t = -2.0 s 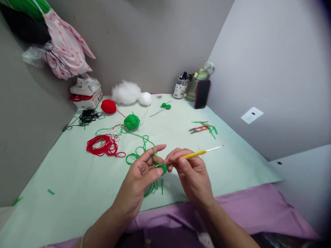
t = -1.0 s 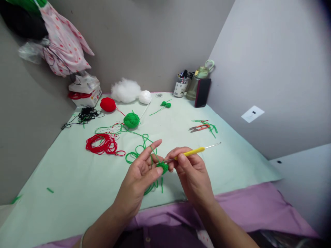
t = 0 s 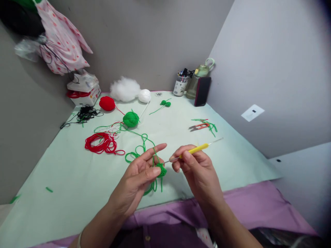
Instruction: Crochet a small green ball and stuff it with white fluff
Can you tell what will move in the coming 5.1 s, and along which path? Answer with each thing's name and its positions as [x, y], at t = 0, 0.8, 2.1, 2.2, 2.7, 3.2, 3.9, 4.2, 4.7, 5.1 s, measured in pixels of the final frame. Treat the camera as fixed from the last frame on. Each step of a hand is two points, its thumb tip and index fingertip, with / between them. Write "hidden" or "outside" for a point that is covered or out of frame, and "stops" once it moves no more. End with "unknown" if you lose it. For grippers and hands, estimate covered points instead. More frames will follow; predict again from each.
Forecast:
yellow-handled crochet hook: [194, 150] [196, 161] [200, 155] [194, 161] [197, 155] [190, 156] [196, 162] [189, 187] [178, 191] [188, 156]
small green crochet piece: [161, 170] [167, 167] [158, 165] [162, 167] [158, 163] [161, 166] [156, 164] [160, 167] [157, 159] [162, 164]
left hand: [164, 165]/[164, 145] [167, 165]/[165, 146] [160, 159]/[159, 141] [163, 162]/[163, 144] [160, 158]/[160, 144] [164, 164]/[163, 144] [160, 163]/[159, 148] [161, 159]/[161, 144] [160, 156]/[157, 141] [163, 162]/[161, 145]
right hand: [183, 150]/[177, 156] [176, 157]/[169, 159] [183, 156]/[174, 159] [174, 159]/[166, 161] [177, 155]/[170, 156] [171, 156]/[164, 158] [176, 161]/[165, 163] [170, 169]/[160, 166] [162, 169]/[152, 163] [170, 155]/[163, 157]

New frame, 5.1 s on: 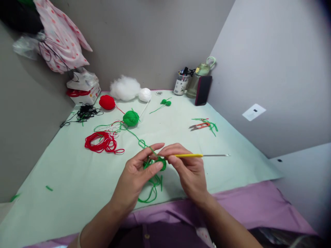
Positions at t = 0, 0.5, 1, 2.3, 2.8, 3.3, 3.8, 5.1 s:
yellow-handled crochet hook: [188, 156] [190, 146] [195, 153] [191, 161] [187, 146] [189, 148] [196, 160] [189, 155]
small green crochet piece: [161, 164] [158, 164] [156, 162] [158, 164] [156, 170] [161, 165] [156, 164] [163, 164]
left hand: [162, 161]/[161, 145] [161, 163]/[159, 143] [160, 162]/[162, 147] [165, 164]/[164, 147] [160, 166]/[167, 148] [162, 163]/[161, 146] [160, 164]/[162, 148] [164, 164]/[163, 145]
right hand: [170, 155]/[163, 156] [178, 149]/[169, 155] [177, 155]/[167, 160] [171, 159]/[163, 160] [180, 148]/[173, 156] [178, 149]/[170, 153] [177, 160]/[165, 161] [171, 155]/[164, 156]

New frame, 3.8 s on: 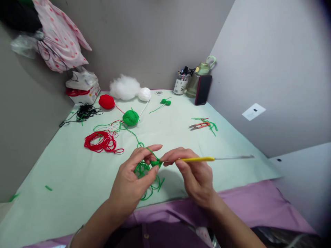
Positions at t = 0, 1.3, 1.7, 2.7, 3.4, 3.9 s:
yellow-handled crochet hook: [197, 160] [189, 154] [188, 151] [195, 162] [199, 153] [191, 146]
right hand: [177, 160]/[165, 161] [171, 154]/[164, 156] [172, 153]/[165, 156] [174, 161]/[166, 165] [183, 153]/[174, 156] [182, 147]/[177, 154]

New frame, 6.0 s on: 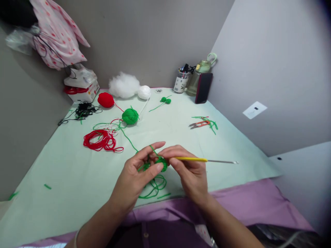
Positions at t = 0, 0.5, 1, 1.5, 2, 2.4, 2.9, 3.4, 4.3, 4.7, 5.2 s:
yellow-handled crochet hook: [191, 159] [193, 150] [188, 145] [194, 166] [185, 203] [194, 152] [194, 150] [195, 182] [193, 155] [192, 152] [192, 150]
left hand: [165, 162]/[163, 143] [162, 158]/[163, 144] [163, 166]/[162, 145] [158, 163]/[164, 146] [162, 159]/[160, 138] [163, 165]/[163, 145] [162, 165]/[162, 149] [158, 165]/[163, 151] [163, 161]/[161, 142] [162, 164]/[158, 139] [165, 165]/[159, 140]
right hand: [170, 157]/[164, 157] [177, 151]/[170, 153] [177, 149]/[171, 154] [171, 164]/[163, 167] [165, 171]/[154, 172] [177, 155]/[170, 157] [179, 154]/[170, 156] [169, 170]/[158, 169] [173, 156]/[165, 157] [176, 155]/[169, 156] [179, 152]/[172, 155]

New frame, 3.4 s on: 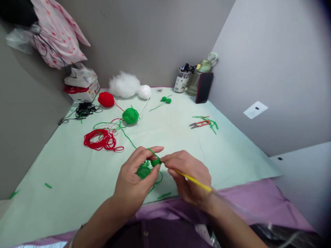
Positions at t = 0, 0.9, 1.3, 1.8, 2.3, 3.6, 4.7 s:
yellow-handled crochet hook: [195, 182] [193, 155] [193, 152] [193, 150] [189, 146] [191, 145] [198, 152]
small green crochet piece: [156, 162] [158, 165] [159, 166] [160, 165] [156, 171] [160, 165] [158, 163]
left hand: [158, 165]/[164, 151] [163, 160]/[162, 141] [162, 163]/[159, 138] [166, 165]/[159, 139] [159, 166]/[166, 148] [163, 163]/[158, 141] [161, 163]/[159, 144]
right hand: [169, 170]/[159, 169] [173, 156]/[165, 157] [177, 154]/[169, 155] [179, 151]/[173, 155] [181, 146]/[177, 154] [180, 148]/[174, 155] [182, 155]/[174, 158]

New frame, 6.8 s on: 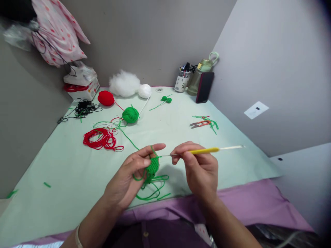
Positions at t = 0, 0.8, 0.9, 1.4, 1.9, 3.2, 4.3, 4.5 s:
yellow-handled crochet hook: [201, 152] [192, 156] [195, 158] [191, 159] [190, 147] [198, 182] [200, 156] [197, 152]
small green crochet piece: [153, 166] [159, 171] [160, 171] [164, 173] [158, 167] [156, 162] [156, 167] [159, 168]
left hand: [155, 160]/[163, 146] [161, 162]/[168, 147] [160, 160]/[168, 147] [163, 164]/[163, 139] [162, 165]/[161, 142] [160, 161]/[160, 146] [159, 160]/[159, 142] [163, 164]/[162, 144]
right hand: [181, 152]/[175, 153] [172, 157]/[165, 157] [173, 156]/[167, 156] [170, 159]/[163, 160] [179, 149]/[172, 154] [171, 169]/[161, 168] [183, 157]/[175, 159] [179, 156]/[172, 159]

